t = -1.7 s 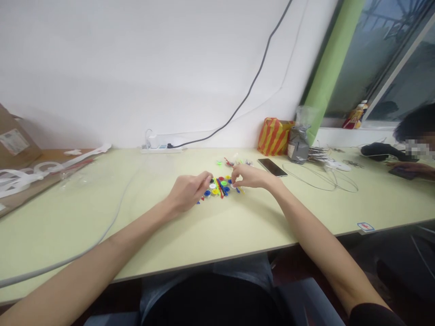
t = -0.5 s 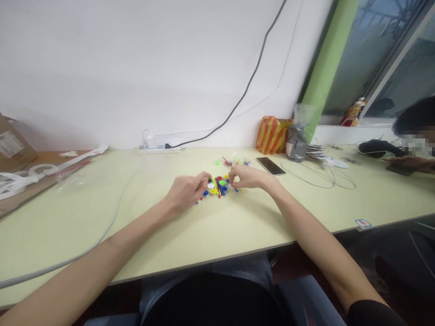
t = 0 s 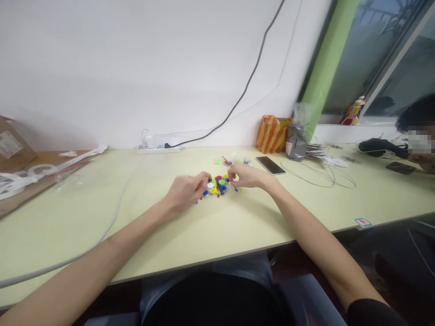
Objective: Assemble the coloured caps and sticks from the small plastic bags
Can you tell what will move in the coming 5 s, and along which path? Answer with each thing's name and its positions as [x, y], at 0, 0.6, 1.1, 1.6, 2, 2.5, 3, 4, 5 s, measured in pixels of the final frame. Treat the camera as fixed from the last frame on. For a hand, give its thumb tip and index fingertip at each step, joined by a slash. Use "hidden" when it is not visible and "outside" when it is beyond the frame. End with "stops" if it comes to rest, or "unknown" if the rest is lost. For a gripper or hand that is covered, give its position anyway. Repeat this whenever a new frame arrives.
white cap: [236, 178] [230, 187] stops
green stick: [218, 161] [218, 161] hidden hidden hidden [205, 170] [206, 167] [212, 173] [233, 178]
green cap: [217, 161] [217, 161] hidden hidden hidden [204, 173] [203, 174] [213, 183] [212, 185]
green cap: hidden hidden hidden hidden hidden [202, 174] [201, 175] [211, 185] [210, 187]
left hand: [205, 181]/[210, 180] [206, 181]/[210, 181] [203, 182]/[207, 183] [204, 182]/[207, 184] [200, 180]/[205, 175] [206, 177]/[200, 178] [206, 176]/[202, 170] [210, 186]/[210, 183] [213, 190]/[208, 189]
right hand: [233, 184]/[233, 184] [230, 178]/[228, 175] [215, 164]/[211, 158] [215, 168]/[211, 166] [203, 161]/[197, 156] [205, 168]/[203, 157] [204, 171]/[205, 170] [212, 178]/[218, 176] [232, 170]/[235, 173]

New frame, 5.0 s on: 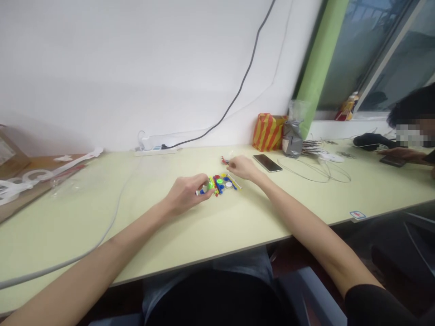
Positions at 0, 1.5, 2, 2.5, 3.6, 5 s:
green cap: [210, 185] [203, 182] [202, 179] [235, 171] stops
green cap: [208, 187] [199, 187] hidden hidden hidden [200, 187]
red stick: [224, 160] [224, 160] [224, 160] [224, 160] [224, 160] [210, 170]
red cap: [224, 162] [224, 162] [224, 162] [224, 162] [224, 162] [209, 178]
left hand: [211, 189]/[206, 189] [212, 185]/[200, 184] [210, 184]/[197, 183] [200, 176]/[201, 161] [199, 178]/[204, 165] [211, 182]/[207, 183]
right hand: [230, 169]/[233, 172] [205, 181]/[209, 179] [203, 181]/[202, 177] [240, 170]/[237, 172] [234, 159]/[230, 159] [207, 175]/[212, 177]

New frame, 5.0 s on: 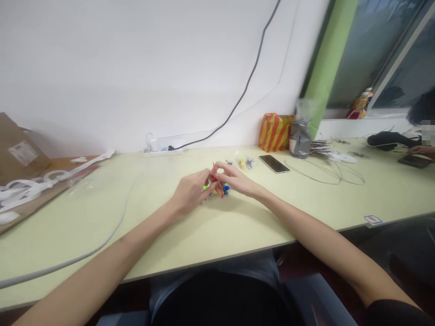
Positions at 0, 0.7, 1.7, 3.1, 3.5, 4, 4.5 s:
red stick: [215, 171] [233, 167] [237, 178] [238, 182] stops
red cap: [214, 178] [212, 181] [214, 182] [244, 177] stops
left hand: [216, 183]/[213, 184] [214, 185]/[212, 187] [216, 187]/[216, 182] [214, 185]/[217, 169] stops
right hand: [212, 175]/[217, 178] [234, 166]/[239, 175] [233, 169]/[240, 176] [247, 181]/[249, 180] [245, 179]/[245, 179] [245, 178]/[244, 177] [249, 170]/[242, 172]

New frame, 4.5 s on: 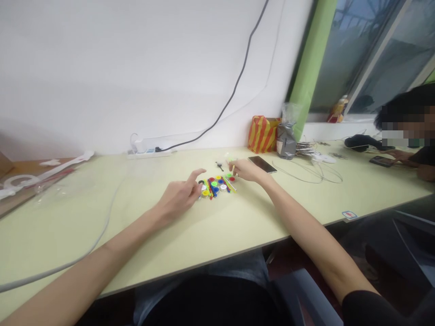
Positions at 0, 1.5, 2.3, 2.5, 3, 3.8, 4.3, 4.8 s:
black stick: [220, 167] [198, 173] [192, 174] [196, 171] [206, 167] [224, 172] [227, 180] [230, 184]
black cap: [220, 166] [200, 174] [191, 176] [195, 177] [200, 189] hidden hidden [202, 193]
left hand: [200, 186]/[205, 173] [200, 186]/[195, 181] [195, 183]/[195, 178] [198, 181]/[196, 182] [205, 193]/[202, 194] [203, 196]/[200, 197] [206, 198]/[201, 199] [207, 199]/[203, 198]
right hand: [238, 172]/[231, 173] [198, 179]/[203, 177] [195, 181]/[195, 180] [196, 178]/[198, 178] [210, 172]/[215, 176] [228, 176]/[228, 179] stops

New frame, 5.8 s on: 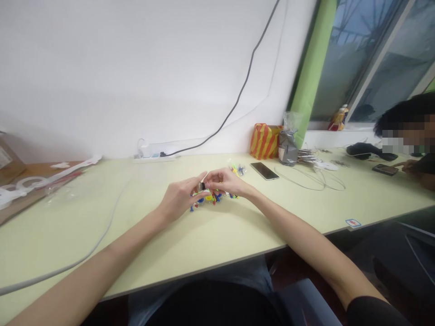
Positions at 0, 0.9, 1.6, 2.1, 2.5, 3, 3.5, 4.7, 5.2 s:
black cap: [203, 187] [241, 188] stops
small clear plastic bag: [238, 169] [238, 169] [233, 169] [232, 165] [225, 167] [225, 156] [190, 159] stops
left hand: [208, 193]/[208, 175] [200, 187]/[210, 172] [193, 182]/[198, 168] [194, 183]/[198, 168] [196, 187]/[202, 171] [197, 187]/[204, 171] [203, 186]/[202, 172] [189, 173]/[192, 179] [186, 170]/[190, 178]
right hand: [205, 187]/[205, 187] [243, 190]/[240, 188] [232, 174]/[236, 168] [244, 172]/[239, 165] [242, 170]/[230, 156] [247, 163]/[236, 141] [209, 179]/[218, 146] [210, 175]/[211, 168] [214, 172]/[213, 165]

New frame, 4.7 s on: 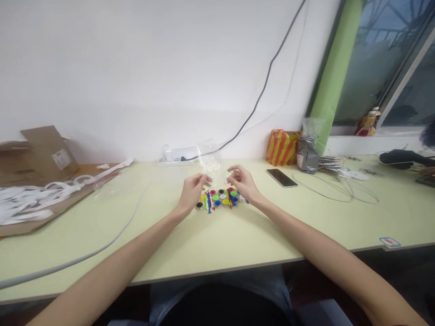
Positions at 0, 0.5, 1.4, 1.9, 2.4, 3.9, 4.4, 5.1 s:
small clear plastic bag: [211, 162] [210, 160] [206, 153] [200, 152] hidden [174, 175] stops
black stick: [239, 170] [239, 170] [239, 170] [239, 170] [239, 170] [224, 159] [212, 173] [215, 185]
black cap: [239, 171] [239, 171] [239, 171] [239, 171] [239, 171] [227, 163] [214, 180] [212, 189]
left hand: [208, 176]/[211, 182] [206, 173]/[209, 181] [211, 177]/[211, 180] [205, 176]/[205, 171] unknown
right hand: [228, 178]/[228, 172] [231, 176]/[231, 169] [233, 173]/[230, 167] [229, 174]/[229, 167] [242, 181]/[236, 178] [229, 164]/[228, 164] [215, 177]/[218, 180] [213, 185]/[219, 188]

